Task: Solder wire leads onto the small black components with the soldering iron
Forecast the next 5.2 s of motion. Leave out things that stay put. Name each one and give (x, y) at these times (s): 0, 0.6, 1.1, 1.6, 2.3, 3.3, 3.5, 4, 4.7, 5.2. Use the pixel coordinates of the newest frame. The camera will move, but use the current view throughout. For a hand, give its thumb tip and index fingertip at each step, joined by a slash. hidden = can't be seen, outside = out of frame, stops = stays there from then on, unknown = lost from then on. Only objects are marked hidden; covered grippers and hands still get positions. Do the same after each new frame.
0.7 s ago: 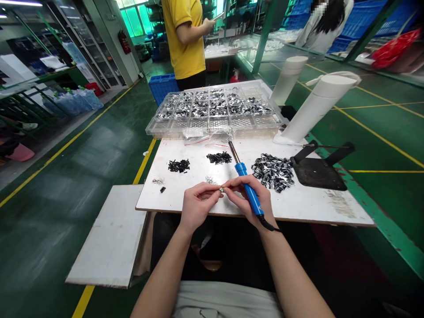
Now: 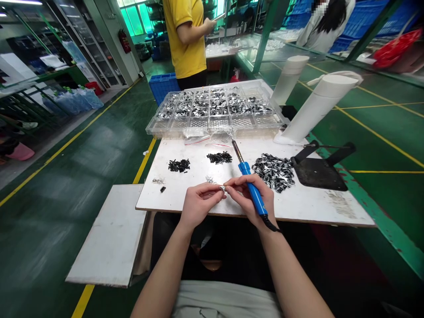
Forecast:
blue soldering iron: (248, 176) (244, 177) (243, 177) (226, 151) (185, 162) (192, 160) (204, 147) (250, 160) (243, 171) (243, 171)
small silver and black component: (223, 189) (221, 192) (221, 188) (209, 195) (192, 206) (190, 199) (190, 192) (215, 178) (213, 184) (217, 183)
small black plastic piece: hidden hidden hidden hidden hidden hidden hidden (226, 175) (219, 183) (220, 183)
left hand: (226, 193)/(224, 188) (224, 193)/(223, 191) (225, 192)/(224, 183) (232, 207)/(234, 203) (198, 210)/(194, 202) (193, 204)/(189, 196) (194, 195)/(190, 190) (220, 184)/(217, 174) (216, 181)/(214, 174) (219, 186)/(215, 182)
right hand: (227, 189)/(236, 185) (226, 190)/(234, 188) (225, 190)/(230, 186) (224, 164)/(218, 167) (194, 176)/(185, 175) (196, 176)/(189, 176) (200, 167)/(198, 165) (228, 174)/(243, 171) (224, 185)/(233, 184) (224, 185)/(232, 184)

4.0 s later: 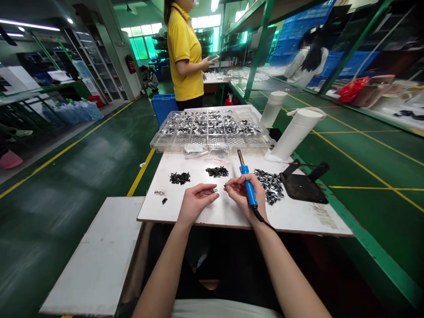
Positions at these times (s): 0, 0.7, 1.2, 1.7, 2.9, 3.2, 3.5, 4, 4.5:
blue soldering iron: (246, 175) (240, 184) (240, 184) (240, 184) (240, 183) (239, 183) (238, 183) stops
small black plastic piece: (225, 187) (219, 195) (220, 194) (220, 195) hidden hidden hidden hidden hidden
left hand: (220, 195)/(217, 187) (216, 193)/(214, 186) (219, 197)/(215, 194) (218, 196)/(212, 193) (220, 199)/(217, 191) (220, 198)/(218, 192) (219, 198)/(219, 192) (221, 201)/(214, 194) (217, 197)/(213, 194)
right hand: (227, 186)/(240, 184) (223, 197)/(232, 195) (223, 196)/(231, 196) (223, 197)/(231, 196) (222, 196)/(229, 193) (221, 197)/(227, 194) (221, 197)/(228, 193) (222, 198)/(226, 195) (221, 197)/(224, 194)

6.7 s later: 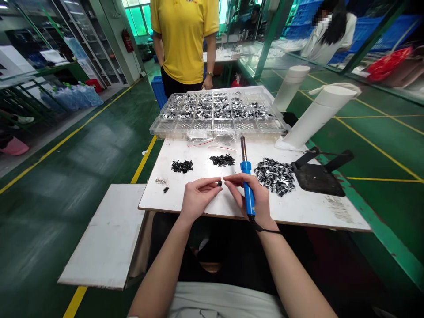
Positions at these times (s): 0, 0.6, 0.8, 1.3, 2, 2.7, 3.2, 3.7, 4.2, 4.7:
blue soldering iron: (246, 174) (297, 161) (292, 151) (284, 169) (278, 170) (278, 170) (279, 170) (278, 170) (280, 171) (276, 171)
right hand: (229, 184)/(231, 179) (308, 146)/(282, 149) (311, 137)/(278, 149) (285, 153)/(269, 168) (276, 154)/(262, 170) (274, 154)/(260, 169) (277, 154)/(262, 169) (274, 154)/(261, 169) (277, 157)/(263, 170) (272, 156)/(260, 170)

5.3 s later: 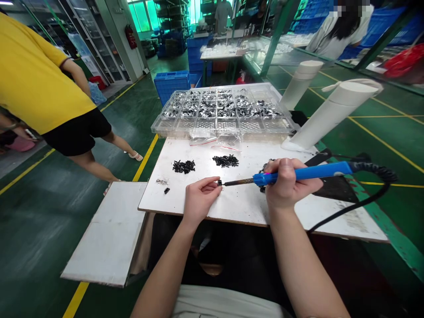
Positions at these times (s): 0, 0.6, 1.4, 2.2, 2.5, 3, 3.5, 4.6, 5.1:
blue soldering iron: (286, 176) (286, 176) (298, 175) (264, 156) (257, 152) (235, 158) (234, 159) (235, 158) (238, 157)
small silver and black component: (219, 183) (220, 183) (220, 183) (220, 186) (216, 182) (213, 183) stops
left hand: (223, 188)/(221, 178) (223, 188)/(221, 178) (224, 188)/(221, 179) (222, 190)/(223, 181) (218, 185)/(219, 179) (215, 187)/(215, 179) stops
right hand: (282, 159)/(268, 174) (282, 158)/(268, 174) (305, 156)/(283, 171) (255, 150)/(248, 140) (237, 162)/(241, 163) (233, 170)/(229, 172) (234, 172)/(230, 174) (229, 173)/(229, 173) (222, 173)/(228, 171)

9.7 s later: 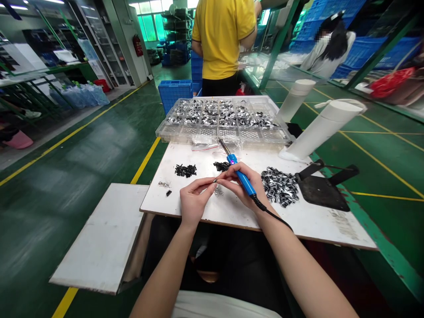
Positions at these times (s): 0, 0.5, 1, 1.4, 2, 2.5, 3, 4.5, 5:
blue soldering iron: (236, 166) (236, 166) (236, 166) (235, 166) (235, 167) (241, 163) (246, 163) (251, 162) (251, 163)
left hand: (218, 184)/(215, 179) (217, 185)/(216, 179) (217, 185)/(215, 179) (215, 185)/(215, 180) (216, 183)/(214, 178) (214, 181)/(211, 178) (210, 190)/(215, 190) (186, 174)/(190, 177) (193, 168)/(196, 169)
right hand: (220, 182)/(228, 177) (219, 183)/(229, 178) (218, 183)/(228, 179) (218, 184)/(228, 179) (217, 182)/(227, 180) (224, 175)/(230, 176) (229, 170)/(234, 176) (234, 168)/(239, 174) (232, 169)/(237, 175)

